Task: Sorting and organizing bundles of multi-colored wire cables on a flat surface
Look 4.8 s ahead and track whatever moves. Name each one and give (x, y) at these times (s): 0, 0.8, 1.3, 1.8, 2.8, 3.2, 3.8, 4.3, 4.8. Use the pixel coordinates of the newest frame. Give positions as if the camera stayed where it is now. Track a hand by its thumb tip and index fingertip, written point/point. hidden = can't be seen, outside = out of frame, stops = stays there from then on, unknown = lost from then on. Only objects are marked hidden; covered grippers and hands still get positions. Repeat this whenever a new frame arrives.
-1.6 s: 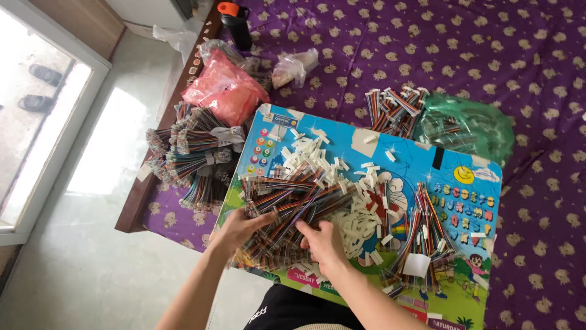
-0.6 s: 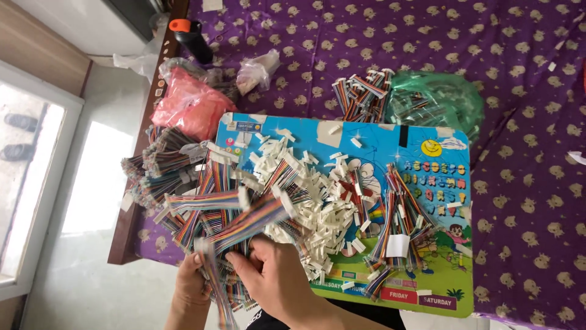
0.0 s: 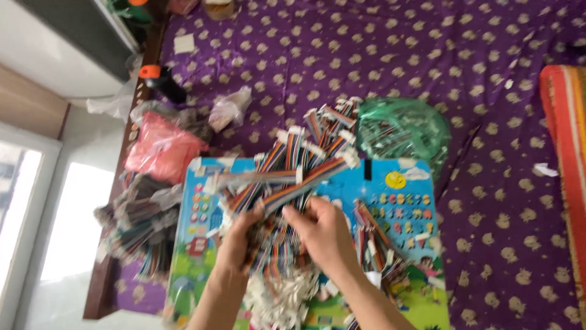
large bunch of multicolored ribbon cables: (279, 202) (321, 114) stops
loose multicolored ribbon cable: hidden (260, 256) (261, 254) (208, 249) hidden hidden hidden hidden hidden
pile of white plastic connectors: (277, 289) (277, 289) (277, 289) (277, 289) (277, 289) (266, 251) (245, 252) (234, 261) (255, 263)
left hand: (262, 210)/(274, 208) (260, 173)/(257, 173) (275, 266)/(260, 278) (227, 260)/(213, 267) (271, 143)/(273, 132) (262, 207)/(266, 187) (221, 255)/(210, 230) (291, 294)/(290, 307) (339, 300)/(333, 297)
right hand: (286, 212)/(307, 229) (350, 124)/(362, 117) (335, 180)/(334, 179) (363, 267)/(360, 263) (333, 251)/(335, 245) (324, 173)/(329, 163) (276, 212)/(278, 195) (280, 212)/(286, 214) (404, 250)/(397, 258)

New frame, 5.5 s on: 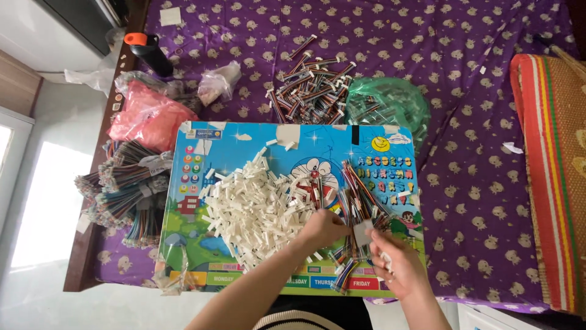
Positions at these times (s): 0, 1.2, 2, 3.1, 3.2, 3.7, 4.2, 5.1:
handful of white plastic connectors: (385, 263) (360, 297) (333, 295) hidden hidden hidden (340, 281) (330, 274)
multicolored ribbon cable: hidden (327, 228) (305, 217) (283, 291) (284, 296) (282, 303) (281, 305) (270, 287)
left hand: (347, 231)/(343, 235) (121, 193)/(112, 191) (299, 270)/(314, 256) (304, 257)/(308, 265) (308, 265)/(316, 263) (302, 277)/(307, 286) (302, 278)/(306, 290) (291, 258)/(301, 263)
right hand: (377, 237)/(366, 233) (343, 271)/(342, 278) (308, 270)/(306, 280) (328, 253)/(334, 284) (316, 247)/(306, 242) (307, 245)/(303, 254) (325, 244)/(301, 252) (321, 239)/(299, 234)

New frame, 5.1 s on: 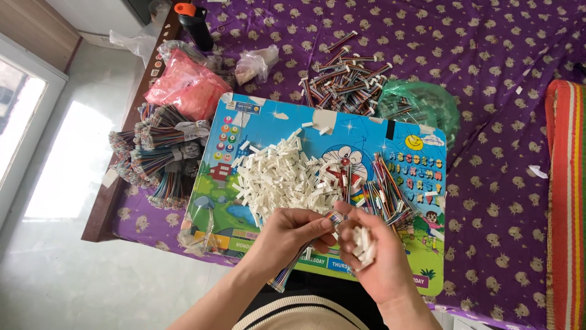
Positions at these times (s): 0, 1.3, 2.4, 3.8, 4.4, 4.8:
handful of white plastic connectors: (363, 247) (362, 268) (373, 259) (369, 250) (362, 253) (366, 247)
multicolored ribbon cable: (304, 249) (303, 256) (268, 249) (276, 238) (301, 230) (307, 223)
left hand: (331, 223)/(337, 231) (326, 259)/(327, 268) (318, 256)/(315, 268) (322, 254)/(312, 264) (313, 251)/(301, 268) (322, 239)/(311, 256)
right hand: (358, 212)/(335, 207) (333, 266)/(330, 240) (342, 258)/(338, 250) (330, 253)/(331, 256) (324, 252)/(323, 252) (338, 246)/(337, 237)

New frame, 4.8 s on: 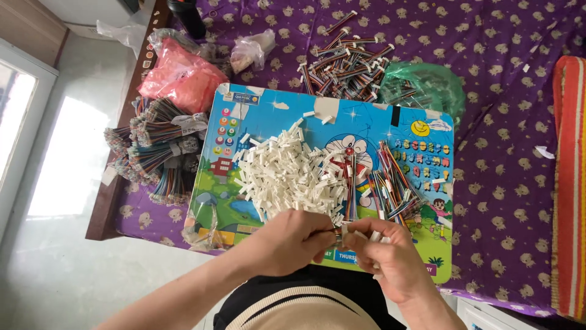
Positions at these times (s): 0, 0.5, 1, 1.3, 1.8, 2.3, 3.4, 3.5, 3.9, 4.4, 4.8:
handful of white plastic connectors: (375, 240) (371, 244) hidden hidden hidden (379, 249) (382, 250) (379, 243) (383, 262) (383, 270) (385, 267)
multicolored ribbon cable: (325, 236) (332, 226) (247, 205) (247, 197) stops
multicolored ribbon cable: (351, 187) (351, 187) (351, 187) (353, 193) (388, 181) (352, 196) (314, 258) (314, 256) (329, 247) (330, 253) (296, 269)
left hand: (332, 235)/(320, 252) (327, 234)/(318, 243) (243, 181)/(231, 169) (286, 200)/(288, 194) (357, 210)/(359, 217) (363, 224)/(367, 223) (356, 227)/(355, 236) (350, 224)/(356, 228) (349, 246)/(352, 256) (346, 251)/(349, 260) (340, 259)/(338, 270)
right hand: (346, 240)/(346, 231) (341, 238)/(342, 228) (353, 216)/(361, 217) (355, 215)/(358, 225) (371, 229)/(361, 230) (349, 249)/(357, 261) (366, 210)/(355, 213) (379, 205)/(359, 212) (363, 240)/(350, 225) (357, 252)/(345, 232) (360, 249)/(353, 246)

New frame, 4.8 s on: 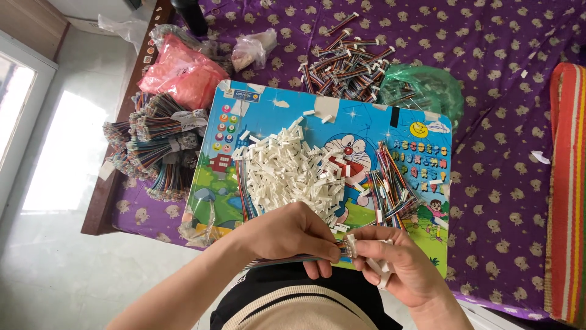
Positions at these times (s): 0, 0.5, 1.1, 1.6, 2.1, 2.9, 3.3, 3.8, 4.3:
handful of white plastic connectors: (382, 264) (386, 263) (386, 257) (383, 255) (379, 246) (365, 251) (369, 242) hidden hidden
multicolored ribbon cable: (295, 258) (294, 256) (293, 257) (291, 255) (294, 257) (319, 243) (319, 232) (242, 207) (239, 185)
left hand: (338, 255)/(335, 265) (338, 254)/(336, 265) (338, 257)/(332, 267) (335, 258)/(328, 266) (335, 252)/(328, 263) (320, 246)/(307, 264) (330, 239)/(311, 252) (258, 197)/(266, 190) (256, 186)/(244, 168)
right hand: (357, 246)/(350, 243) (358, 249)/(350, 242) (355, 253)/(351, 247) (351, 254)/(349, 249) (345, 246)/(343, 241) (330, 250)/(327, 247) (340, 240)/(337, 230) (390, 220)/(378, 229) (374, 235)/(387, 234)

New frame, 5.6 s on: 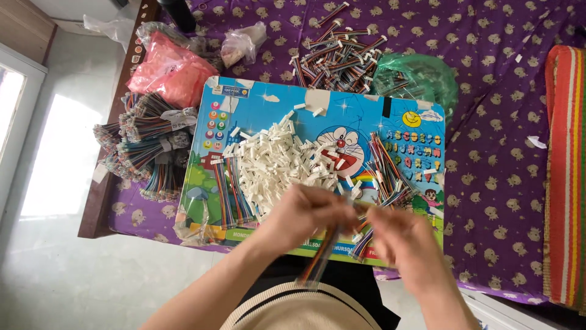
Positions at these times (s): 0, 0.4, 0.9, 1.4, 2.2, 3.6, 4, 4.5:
multicolored ribbon cable: (324, 249) (320, 253) (323, 259) (323, 256) (316, 256) (308, 249) (277, 259) (272, 257)
left hand: (353, 214)/(355, 221) (355, 224)/(348, 239) (357, 231)/(332, 245) (355, 234)/(348, 248) (351, 231)/(351, 240) (321, 253)/(324, 261) (316, 257)/(316, 267) (313, 257)/(313, 267)
right hand: (374, 216)/(366, 241) (368, 213)/(350, 207) (359, 217)/(355, 219) (361, 211)/(358, 233) (353, 208)/(350, 217) (332, 250)/(322, 238) (340, 248)/(332, 240) (341, 248)/(331, 241)

